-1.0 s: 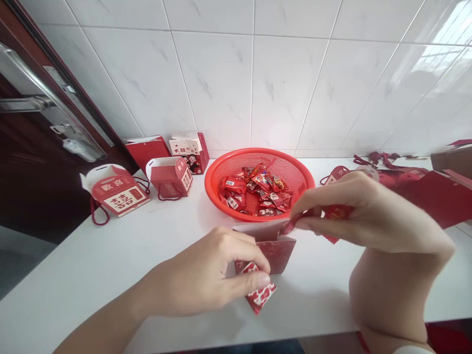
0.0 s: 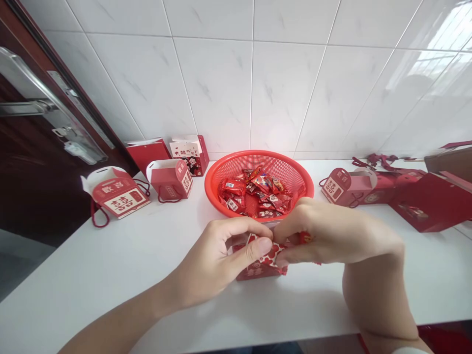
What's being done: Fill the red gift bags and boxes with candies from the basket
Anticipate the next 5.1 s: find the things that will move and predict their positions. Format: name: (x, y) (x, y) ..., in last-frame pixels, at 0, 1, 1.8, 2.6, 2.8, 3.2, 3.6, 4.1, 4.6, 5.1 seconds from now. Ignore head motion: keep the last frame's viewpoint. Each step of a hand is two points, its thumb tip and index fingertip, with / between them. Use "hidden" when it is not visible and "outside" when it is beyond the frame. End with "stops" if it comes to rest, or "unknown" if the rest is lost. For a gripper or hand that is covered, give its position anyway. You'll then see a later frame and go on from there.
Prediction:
red floral paper gift bag: (260, 265) (260, 265) (262, 256) (261, 257) (261, 256) (262, 254) (261, 252) (261, 260) (262, 278) (258, 278)
red and white patterned candy packet: (267, 252) (267, 231) hidden hidden hidden hidden hidden hidden hidden hidden
red candy packets with gold print: (302, 239) (310, 216) (294, 223) (263, 246) hidden hidden hidden hidden hidden hidden
left hand: (273, 239)/(277, 241) (254, 231)/(265, 229) (244, 244)/(266, 220) (244, 246)/(272, 220) (244, 245)/(269, 221) (252, 249)/(268, 220) (249, 229)/(264, 202) (251, 228)/(251, 209) (249, 234)/(248, 217) (247, 234)/(247, 229)
right hand: (280, 255)/(295, 264) (282, 230)/(307, 240) (277, 234)/(271, 238) (273, 236)/(261, 241) (276, 218)/(270, 218) (278, 227)/(274, 213) (281, 226)/(272, 213) (276, 225)/(272, 216) (277, 231)/(271, 222) (273, 237)/(266, 228)

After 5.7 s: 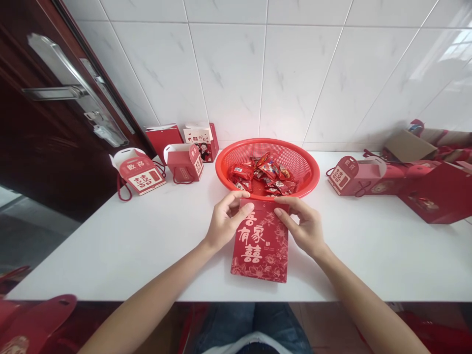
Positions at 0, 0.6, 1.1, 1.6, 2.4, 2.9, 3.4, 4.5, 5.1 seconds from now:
red floral paper gift bag: (260, 241) (259, 239) (259, 239) (260, 241) (361, 209) (417, 191) stops
red gift box with cord handles: (184, 163) (184, 163) (184, 163) (184, 163) (184, 163) (184, 163) (184, 163) (185, 164) (183, 175)
left hand: (254, 205)/(250, 201) (252, 205)/(249, 205) (254, 206)/(250, 215) (255, 206)/(249, 217) (258, 211)/(259, 218) (255, 208)/(257, 216) (156, 168)/(160, 166) (197, 163)/(174, 148) (187, 182)/(168, 169)
right hand: (276, 208)/(272, 202) (277, 209)/(277, 219) (278, 209)/(281, 220) (278, 208)/(278, 217) unknown

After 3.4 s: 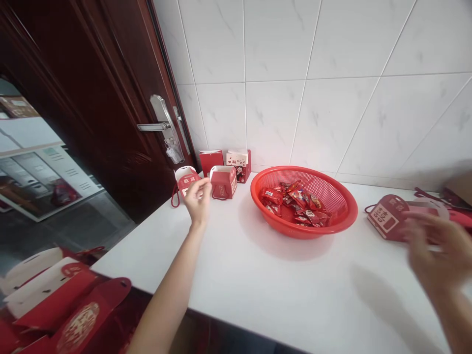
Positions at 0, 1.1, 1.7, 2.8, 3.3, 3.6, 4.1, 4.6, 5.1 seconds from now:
red gift box with cord handles: (223, 182) (225, 181) (224, 191) (274, 256) stops
left hand: (208, 184)/(210, 182) (235, 182)/(219, 168) (227, 198)/(214, 185) unknown
right hand: (382, 219)/(379, 217) (271, 289)/(260, 288) (275, 283)/(262, 279) (314, 249)/(307, 241) (309, 249)/(304, 244) (309, 248)/(304, 243) (308, 246)/(301, 244) (306, 250)/(297, 246) (305, 250)/(298, 249)

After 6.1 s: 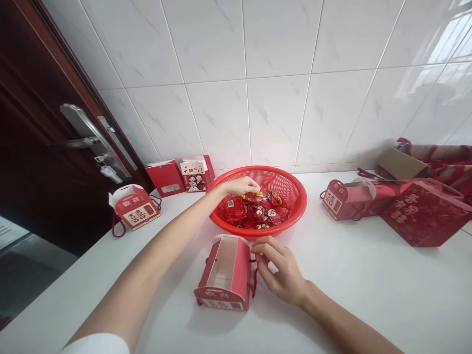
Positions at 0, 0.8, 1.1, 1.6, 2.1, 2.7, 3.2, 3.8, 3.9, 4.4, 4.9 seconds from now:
small red and yellow candy: (258, 194) (291, 210) (293, 210) (289, 215) (291, 214) (292, 213) (293, 213) (298, 207) (297, 208) stops
dark red candy with white print: hidden hidden hidden hidden hidden hidden (267, 199) (287, 210) (288, 210) (284, 210) (284, 211)
left hand: (264, 194)/(258, 199) (287, 221)/(300, 206) (290, 213)/(290, 208) (290, 213)/(291, 211) (292, 211)/(291, 209) (255, 207)/(266, 204) (265, 197)/(262, 204) (289, 203)/(288, 210) (288, 203)/(289, 208) (241, 220)/(242, 203) (245, 179)/(241, 171)
right hand: (262, 256)/(251, 258) (289, 214)/(292, 221) (292, 212)/(296, 222) (293, 214)/(296, 219) (299, 212)/(300, 219) (291, 214)/(297, 216) (292, 215)/(295, 213) (296, 211)/(295, 207) (295, 213)/(296, 208) (292, 214)/(296, 210) (291, 214)/(294, 211)

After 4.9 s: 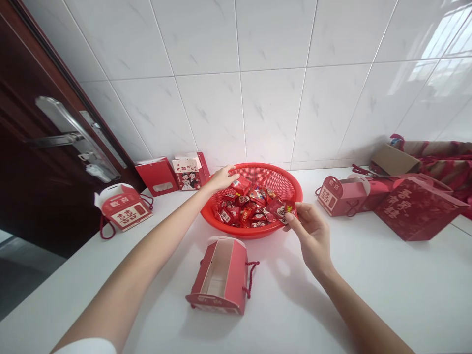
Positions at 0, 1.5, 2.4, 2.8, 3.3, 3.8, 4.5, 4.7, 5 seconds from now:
left hand: (239, 177)/(236, 169) (243, 189)/(239, 193) (245, 198)/(245, 196) (238, 189)/(239, 192) (242, 211)/(224, 207) (239, 207)/(230, 206) (235, 214)/(246, 205) (240, 204)/(243, 203) (237, 206)/(248, 209)

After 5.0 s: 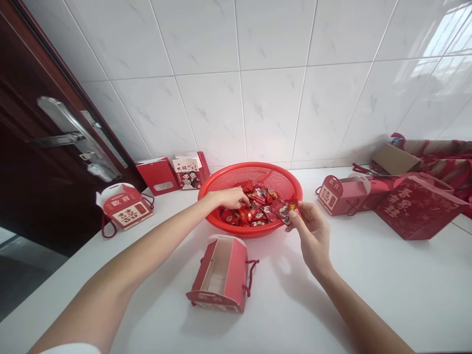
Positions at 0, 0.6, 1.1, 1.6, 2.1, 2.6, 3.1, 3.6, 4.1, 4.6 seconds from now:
small red and yellow candy: (293, 206) (292, 207) (292, 206) (291, 207) (291, 207) (308, 200) (311, 200) (308, 201) stops
dark red candy with white print: (283, 211) (283, 212) (282, 211) (281, 211) (282, 211) (297, 205) stops
red-orange candy packet: hidden hidden hidden hidden hidden hidden hidden hidden (264, 192) (260, 174)
left hand: (238, 206)/(248, 209) (237, 199)/(243, 199) (237, 203)/(246, 206) (234, 226)/(242, 216) (238, 205)/(240, 204) (229, 217)/(231, 219) (255, 211)/(254, 211) (272, 222)/(276, 212) (268, 181)/(272, 187) (269, 170)/(266, 175)
right hand: (290, 210)/(289, 208) (290, 210)/(289, 208) (290, 210)/(290, 208) (290, 210)/(289, 209) (290, 209)/(289, 209) (307, 203)/(307, 203) (308, 202)/(309, 203) (306, 202)/(306, 204) stops

